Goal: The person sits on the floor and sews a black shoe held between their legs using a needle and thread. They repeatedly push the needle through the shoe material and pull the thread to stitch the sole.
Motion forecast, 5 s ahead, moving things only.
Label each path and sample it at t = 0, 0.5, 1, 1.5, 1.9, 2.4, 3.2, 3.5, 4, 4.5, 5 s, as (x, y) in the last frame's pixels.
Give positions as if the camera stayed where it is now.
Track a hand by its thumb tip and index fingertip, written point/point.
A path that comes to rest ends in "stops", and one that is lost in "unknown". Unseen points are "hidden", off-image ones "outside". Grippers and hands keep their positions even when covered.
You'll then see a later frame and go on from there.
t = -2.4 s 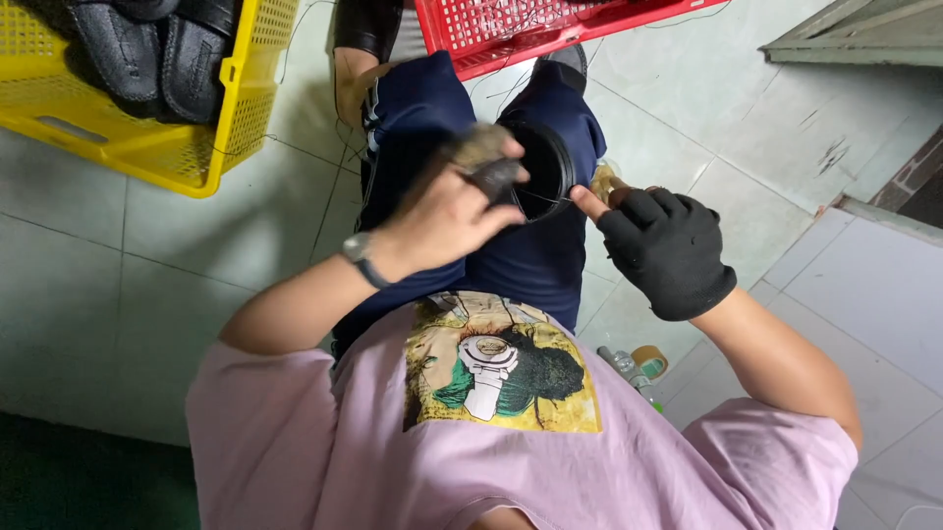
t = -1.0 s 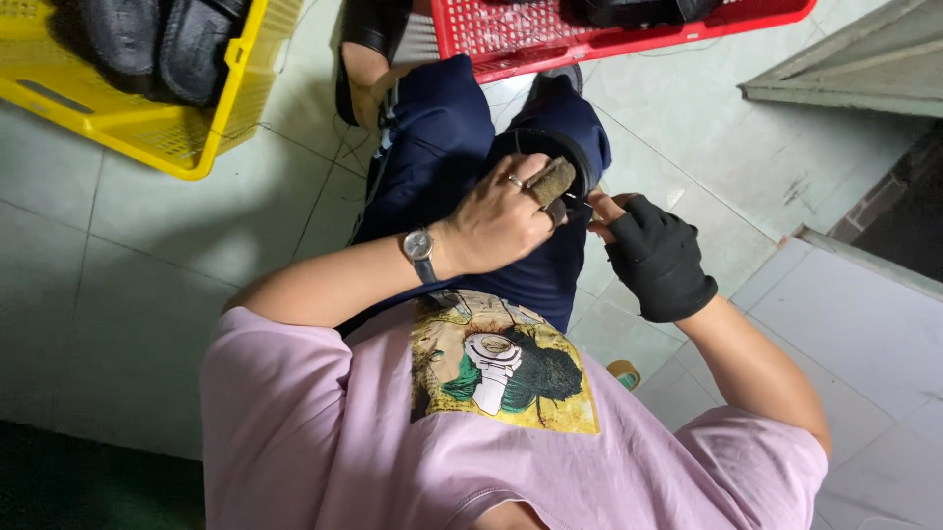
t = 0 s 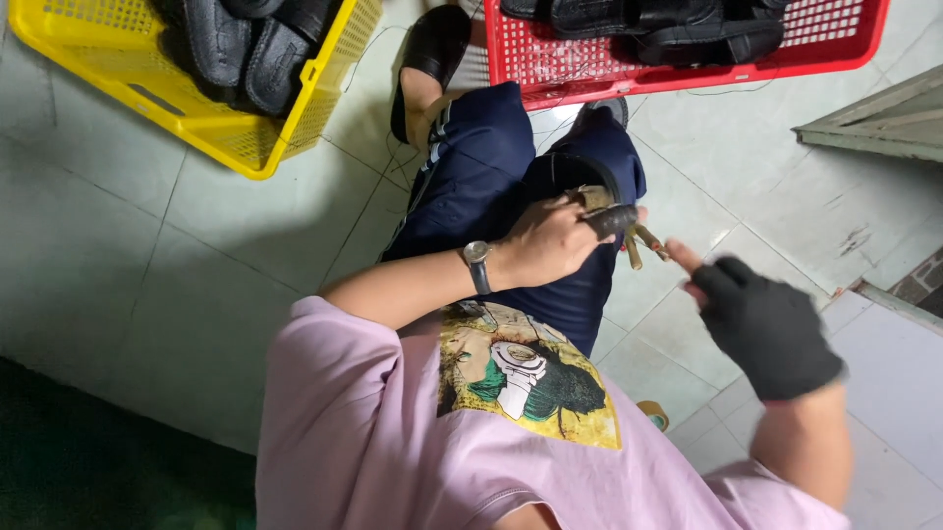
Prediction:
black slide sandal: (572, 185) (567, 196) (566, 197) (578, 213) (578, 213) (575, 187) (578, 195) stops
wooden-handled sewing awl: (670, 256) (611, 248) (594, 253) (620, 253) (641, 253) (650, 218) (631, 227) (623, 223) (630, 232) stops
black sewing thread: (557, 177) (580, 240) (573, 248) (567, 208) (588, 225) (608, 216) (585, 221) (588, 220) (592, 220) (586, 218) (576, 213)
left hand: (604, 230)/(643, 208) (587, 257)/(573, 235) (569, 267)/(587, 202) (454, 108)/(442, 99) (570, 230)/(562, 255) (591, 245)/(575, 231) (606, 244)/(606, 191) (610, 241)/(608, 190) (588, 246)/(574, 238) (592, 250)/(593, 212) (594, 252)/(593, 215)
right hand: (690, 293)/(676, 244) (596, 255)/(595, 241) (582, 253)/(586, 243) unknown

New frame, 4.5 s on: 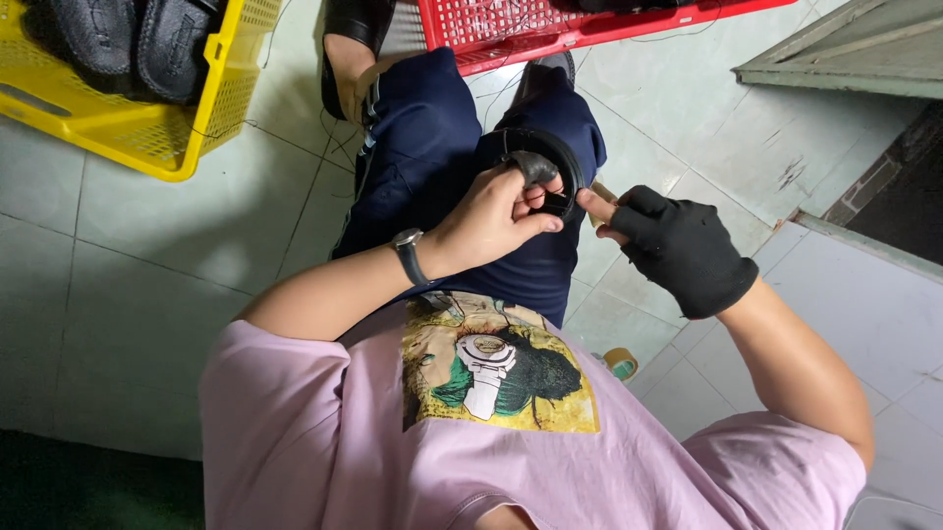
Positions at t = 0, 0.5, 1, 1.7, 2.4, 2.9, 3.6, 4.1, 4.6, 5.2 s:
black slide sandal: (533, 171) (533, 169) (531, 178) (536, 190) (546, 201) (546, 201) (523, 185) (521, 202) (523, 203) (489, 237)
wooden-handled sewing awl: (595, 212) (594, 211) (593, 218) (627, 234) (579, 246) (587, 235) (601, 217) (584, 228) (566, 237) (575, 324)
black sewing thread: (548, 193) (537, 188) (558, 203) (587, 222) (544, 242) (508, 212) (551, 215) (512, 214) (470, 227) (420, 242)
left hand: (558, 226)/(555, 186) (560, 227)/(555, 188) (557, 213)/(558, 192) (578, 239)/(593, 185) (544, 245)/(547, 194) (493, 183)/(483, 175) (540, 253)/(547, 227) (493, 233)/(498, 149) (557, 260)/(562, 180) (532, 281)/(594, 283)
right hand: (603, 231)/(584, 192) (612, 225)/(581, 197) (599, 231)/(591, 204) (670, 260)/(617, 212) (567, 258)/(566, 251) (625, 250)/(636, 186) (596, 238)/(590, 192) (622, 235)/(570, 208) (583, 253)/(565, 231) (567, 328)/(573, 306)

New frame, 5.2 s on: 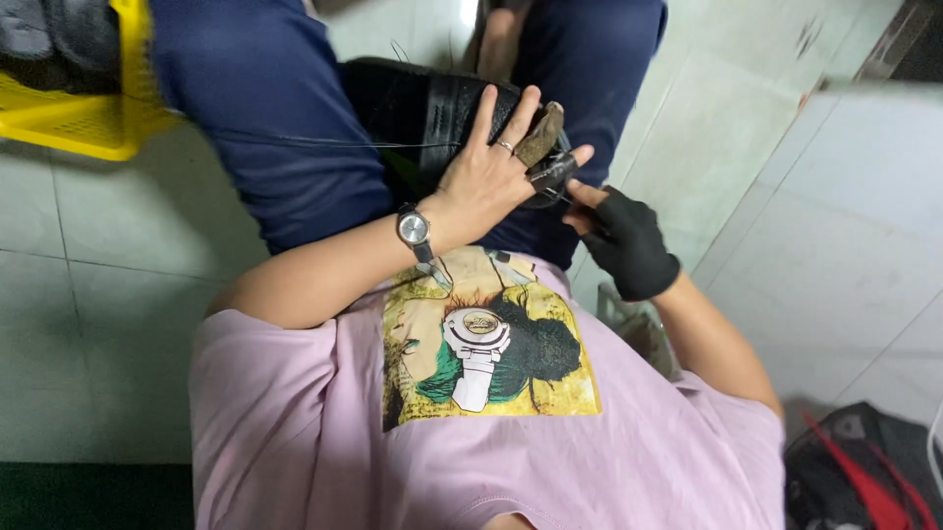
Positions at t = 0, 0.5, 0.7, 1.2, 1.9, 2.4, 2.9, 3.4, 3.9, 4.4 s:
black slide sandal: (457, 125) (452, 168) (456, 166) (453, 171) (471, 154) (471, 154) (458, 158) (459, 154) (462, 153) (465, 144)
wooden-handled sewing awl: (578, 208) (553, 239) (555, 236) (552, 234) (551, 213) (548, 211) (535, 214) (543, 203) (550, 198) (550, 198)
black sewing thread: (368, 144) (368, 144) (368, 144) (368, 144) (368, 144) (368, 144) (368, 144) (367, 117) (356, 83) (366, 104)
left hand: (520, 172)/(589, 151) (511, 246)/(551, 176) (527, 238)/(555, 172) (521, 236)/(547, 172) (519, 215)/(537, 155) (521, 217)/(541, 154) (519, 221)/(535, 160) (523, 223)/(532, 187) (523, 223)/(504, 221) (510, 187)/(512, 171)
right hand: (570, 218)/(570, 186) (551, 244)/(544, 219) (561, 240)/(545, 217) (569, 243)/(540, 216) (571, 229)/(546, 198) (563, 229)/(539, 194) (547, 221)/(527, 191) (536, 219)/(541, 195) (541, 208)/(552, 185) (536, 203)/(545, 184)

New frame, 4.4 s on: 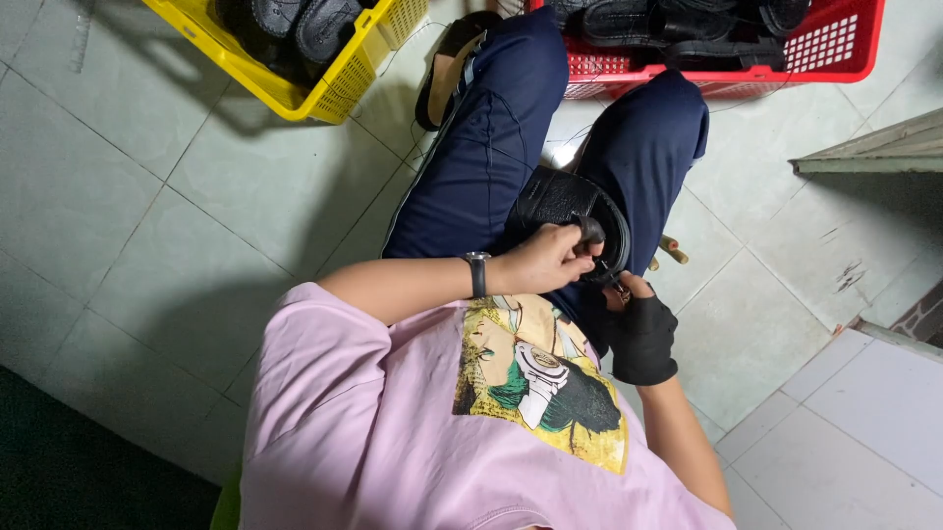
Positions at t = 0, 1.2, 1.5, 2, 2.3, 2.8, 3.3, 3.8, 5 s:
black slide sandal: (570, 215) (563, 217) (569, 222) (569, 222) (569, 222) (589, 223) (591, 225) (584, 218) (565, 220)
wooden-handled sewing awl: (622, 289) (632, 295) (626, 300) (657, 328) (810, 461) (621, 291) (628, 288) (620, 285) (625, 293)
black sewing thread: (508, 155) (605, 286) (603, 285) (604, 271) (579, 240) (579, 262) (612, 250) (580, 254) (515, 194)
left hand: (594, 263)/(601, 251) (600, 291)/(579, 275) (578, 301)/(580, 286) (568, 260)/(571, 234) (511, 164)/(469, 176) (581, 264)/(548, 267) (609, 252)/(637, 224) (551, 179)/(565, 159) (596, 292)/(581, 264)
right hand: (608, 289)/(623, 274) (623, 304)/(613, 299) (623, 299)/(613, 287) (662, 333)/(651, 336) (883, 500)/(866, 505) (617, 287)/(620, 266) (620, 291)/(613, 255) (632, 305)/(620, 261) (617, 300)/(624, 267)

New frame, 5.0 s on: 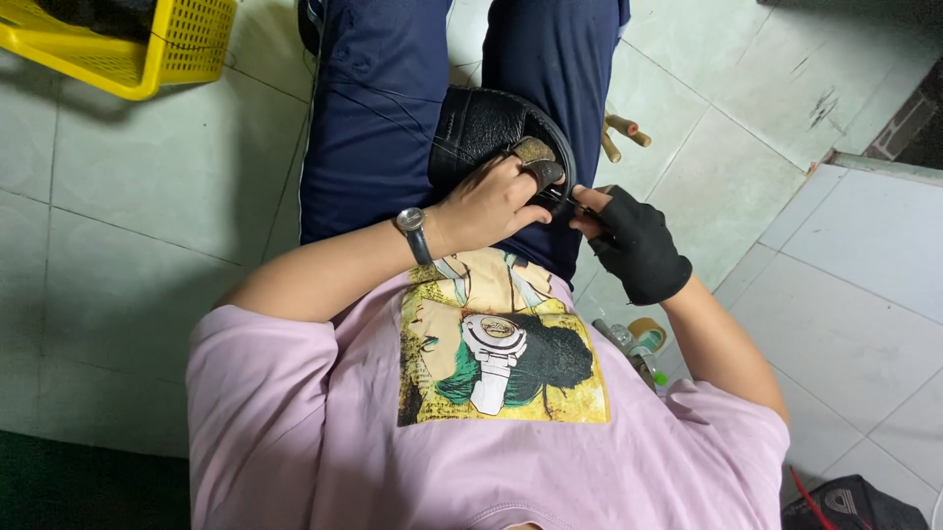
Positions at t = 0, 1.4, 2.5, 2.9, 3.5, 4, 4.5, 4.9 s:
wooden-handled sewing awl: (585, 212) (583, 217) (594, 222) (593, 214) (581, 216) (651, 214) (590, 211) (540, 241)
black sewing thread: (427, 130) (442, 129) (411, 151) (405, 122) (532, 201) (601, 200) (551, 217) (530, 242)
left hand: (552, 219)/(529, 190) (562, 216)/(564, 173) (551, 226)/(533, 220) (573, 262)/(567, 249) (542, 222)/(550, 182) (563, 208)/(548, 205) (527, 236)/(511, 227) (537, 259)/(554, 195)
right hand: (578, 221)/(577, 183) (599, 247)/(580, 199) (581, 228)/(587, 201) (582, 226)/(590, 194) (579, 223)/(571, 199) (676, 248)/(638, 197) (587, 229)/(574, 222) (524, 240)/(519, 225)

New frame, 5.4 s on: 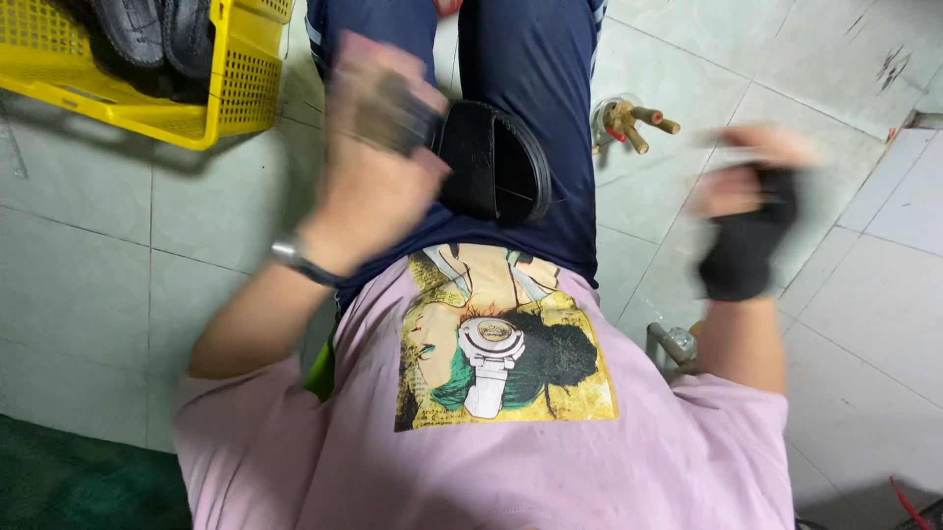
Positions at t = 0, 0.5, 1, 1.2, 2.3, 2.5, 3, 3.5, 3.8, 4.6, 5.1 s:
black slide sandal: (492, 162) (492, 162) (492, 162) (492, 162) (499, 142) (519, 155) (519, 155) (519, 155) (519, 155) (518, 145) (505, 153)
wooden-handled sewing awl: (729, 184) (582, 210) (579, 208) (571, 204) (589, 187) (612, 180) (641, 198) (641, 198) (631, 195) (633, 188) (622, 186)
black sewing thread: (513, 193) (503, 170) (483, 171) (508, 194) (438, 150) (509, 153) (504, 104) (385, 140) (393, 148) (478, 111) (466, 156)
left hand: (438, 151)/(435, 103) (469, 77)/(478, 112) (303, 63)/(281, 65) (417, 166)/(437, 122) (565, 215)/(543, 190) (476, 124)/(422, 51) (381, 36)/(366, 11) (389, 169)/(380, 165) (406, 185)/(400, 185) (596, 206)/(576, 186) (570, 189)/(556, 198)
right hand: (748, 170)/(712, 147) (578, 193)/(554, 166) (595, 219)/(565, 191) (603, 214)/(558, 183) (595, 199)/(585, 160) (603, 193)/(597, 170) (730, 157)/(728, 140) (655, 137)/(649, 130) (616, 172)/(619, 157) (632, 209)/(637, 181) (622, 208)/(628, 180)

